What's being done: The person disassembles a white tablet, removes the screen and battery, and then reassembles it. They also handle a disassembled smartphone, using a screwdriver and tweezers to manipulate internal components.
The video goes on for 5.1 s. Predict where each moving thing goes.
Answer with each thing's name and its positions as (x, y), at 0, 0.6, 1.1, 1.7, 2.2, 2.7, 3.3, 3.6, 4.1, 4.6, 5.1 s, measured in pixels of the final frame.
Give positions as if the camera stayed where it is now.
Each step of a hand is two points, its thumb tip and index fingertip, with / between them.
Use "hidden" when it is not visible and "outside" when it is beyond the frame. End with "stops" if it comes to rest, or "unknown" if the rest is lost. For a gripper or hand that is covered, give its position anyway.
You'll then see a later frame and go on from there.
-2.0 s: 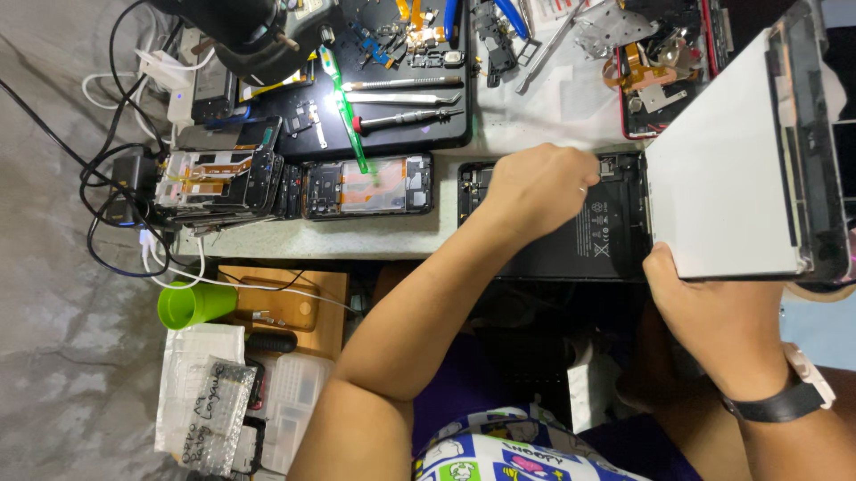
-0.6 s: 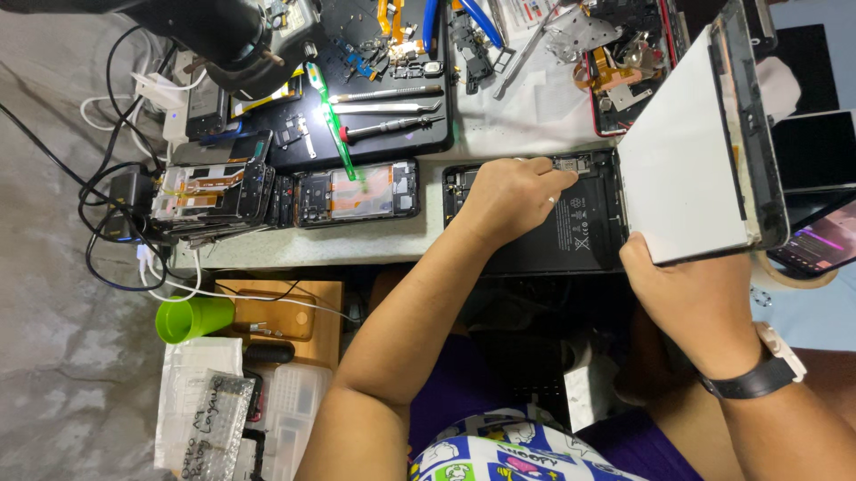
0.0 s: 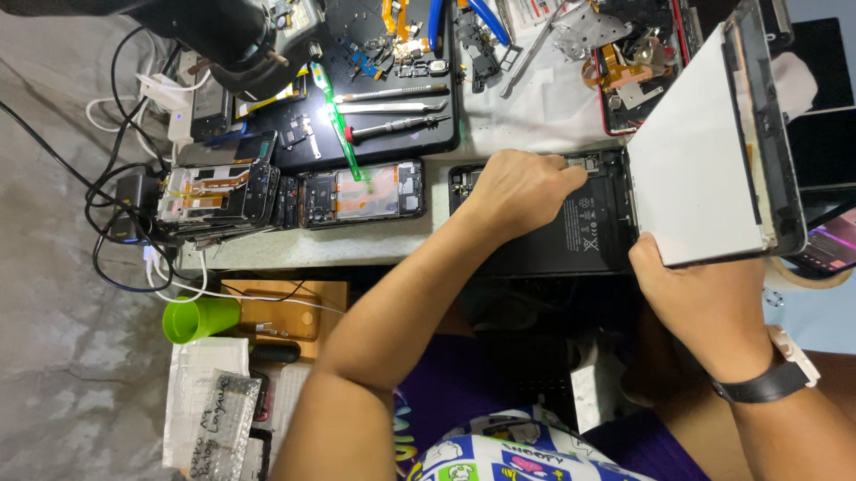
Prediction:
white tablet: (595, 216) (589, 221) (564, 221) (562, 220) (567, 220) (567, 216) (566, 217) (565, 216) (570, 218) (582, 221) (596, 261)
left hand: (561, 184)/(565, 184) (554, 184)/(581, 166) (428, 209)/(421, 206) (469, 259)/(447, 236) (470, 271)/(449, 227) (467, 270)/(449, 229) (467, 272)/(451, 230) (466, 272)/(449, 229) (466, 269)/(448, 228) (566, 260)/(540, 245) (780, 158)/(807, 64)
right hand: (649, 234)/(654, 221) (643, 240)/(651, 222) (641, 242)/(652, 230) (645, 236)/(646, 231) (649, 237)/(652, 234) (639, 246)/(648, 249) (640, 248)/(647, 248) (646, 244)/(653, 237) (658, 240)/(668, 226) (646, 244)/(659, 225) (646, 247)/(647, 213)

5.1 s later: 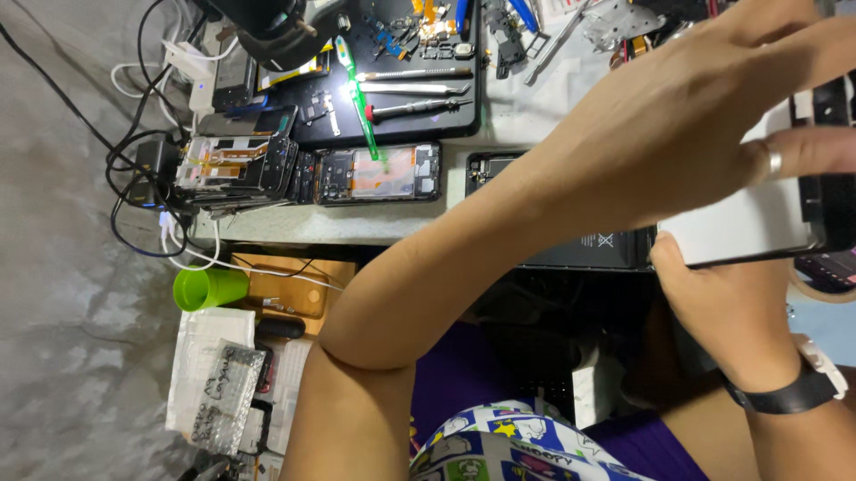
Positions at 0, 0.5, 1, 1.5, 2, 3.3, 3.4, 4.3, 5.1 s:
white tablet: (615, 244) (621, 223) (613, 206) (613, 207) (617, 208) (614, 204) (614, 206) (713, 172) (677, 163)
left hand: (818, 142)/outside (735, 119)/(758, 50) (598, 141)/(614, 135) (594, 153)/(609, 150) (599, 165)/(600, 157) (585, 175)/(612, 152) (581, 179)/(618, 150) (750, 230)/(778, 92) (731, 215)/(721, 105)
right hand: (666, 235)/(671, 201) (658, 251)/(697, 180) (648, 243)/(675, 216) (648, 242)/(674, 218) (648, 241)/(678, 218) (647, 241)/(676, 219) (647, 242)/(680, 214) (653, 237)/(678, 205) (678, 269)/(748, 130)

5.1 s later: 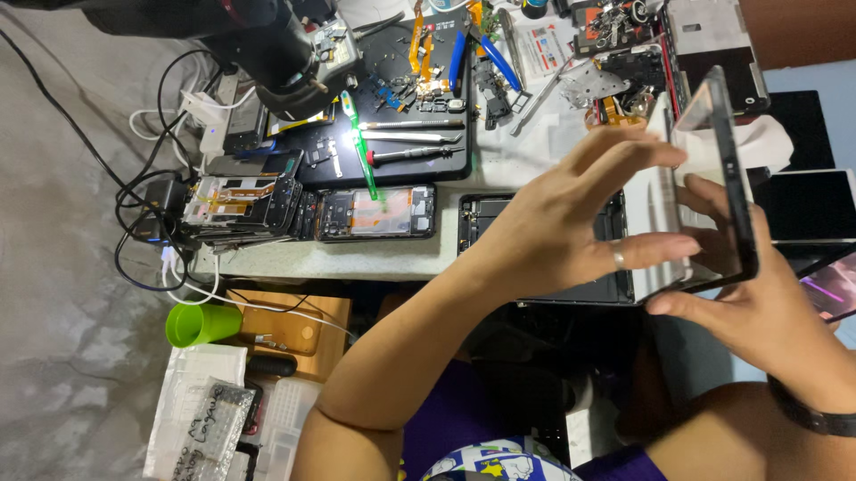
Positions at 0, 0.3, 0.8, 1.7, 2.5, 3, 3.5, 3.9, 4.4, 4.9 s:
white tablet: (642, 214) (584, 245) (551, 244) (549, 245) (551, 246) (579, 248) (550, 245) (573, 240) (553, 247) (553, 246)
left hand: (686, 260)/(671, 169) (546, 233)/(532, 193) (483, 251)/(479, 223) (475, 302)/(473, 277) (496, 280)/(489, 249) (576, 271)/(579, 235) (566, 324)/(563, 308) (548, 305)/(562, 273) (504, 264)/(493, 265) (560, 289)/(501, 200)
right hand: (651, 307)/(701, 187) (664, 303)/(710, 183) (663, 300)/(707, 186) (654, 293)/(701, 189) (654, 285)/(703, 191) (649, 295)/(693, 199) (654, 286)/(705, 201) stops

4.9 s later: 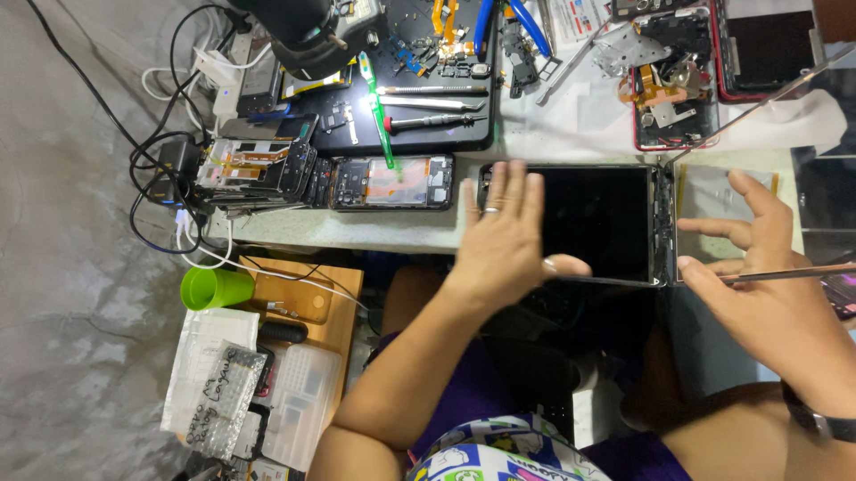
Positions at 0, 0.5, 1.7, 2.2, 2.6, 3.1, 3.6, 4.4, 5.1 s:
left hand: (587, 268)/(530, 174) (573, 254)/(531, 232) (658, 418)/(654, 371) (560, 352)/(559, 288) (594, 361)/(597, 279) (633, 370)/(634, 357) (644, 295)/(643, 266) (586, 257)/(590, 256) (499, 206)/(495, 176)
right hand: (687, 268)/(744, 177) (687, 268)/(742, 180) (687, 270)/(744, 181) (686, 269)/(745, 182) (687, 270)/(744, 178) (684, 274)/(733, 184) (681, 274)/(731, 184) (663, 275)/(716, 183) (630, 296)/(638, 221)

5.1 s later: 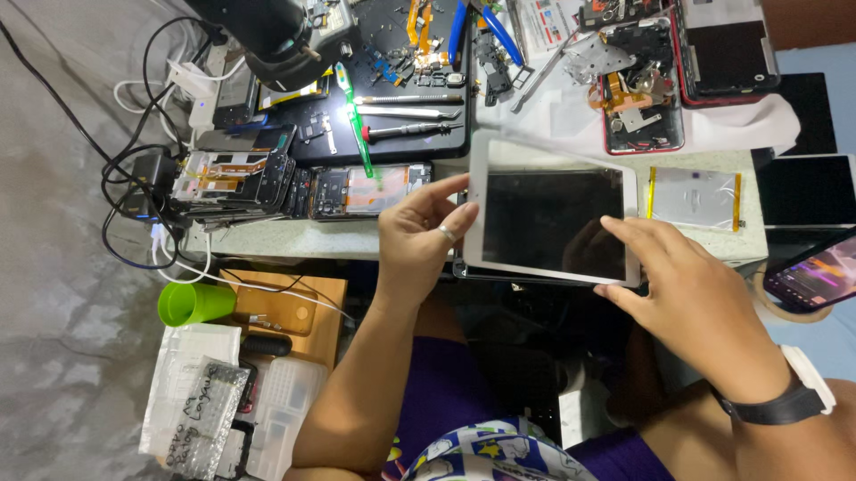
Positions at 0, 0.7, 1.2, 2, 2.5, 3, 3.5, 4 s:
white tablet: (551, 216) (544, 228) (545, 231) (564, 227) (661, 178) (591, 160) (569, 134) (805, 78)
left hand: (474, 207)/(470, 178) (464, 234)/(453, 210) (467, 237)/(456, 216) (469, 261)/(466, 227) (561, 277)/(553, 257) (495, 230)/(494, 227) (489, 204)/(500, 204) (550, 262)/(557, 220)
right hand: (605, 291)/(609, 218) (603, 296)/(606, 240) (598, 298)/(605, 228) (635, 247)/(631, 208) (617, 243)/(608, 238) (570, 235)/(590, 192) (569, 176)/(595, 139) (703, 133)/(734, 84)

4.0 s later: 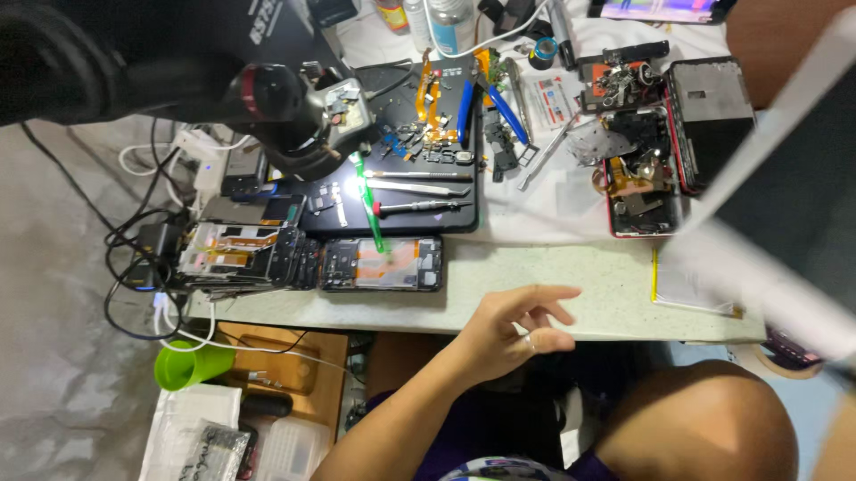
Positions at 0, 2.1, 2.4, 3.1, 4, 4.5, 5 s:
black smartphone with open back: (383, 263) (383, 263) (383, 263) (367, 279) (363, 282) (393, 298) (473, 297)
left hand: (562, 344)/(567, 302) (516, 357)/(514, 354) (457, 367)/(451, 362) (319, 312)/(304, 298) (326, 324)/(299, 298) (333, 328)/(320, 314) (401, 342)/(392, 313)

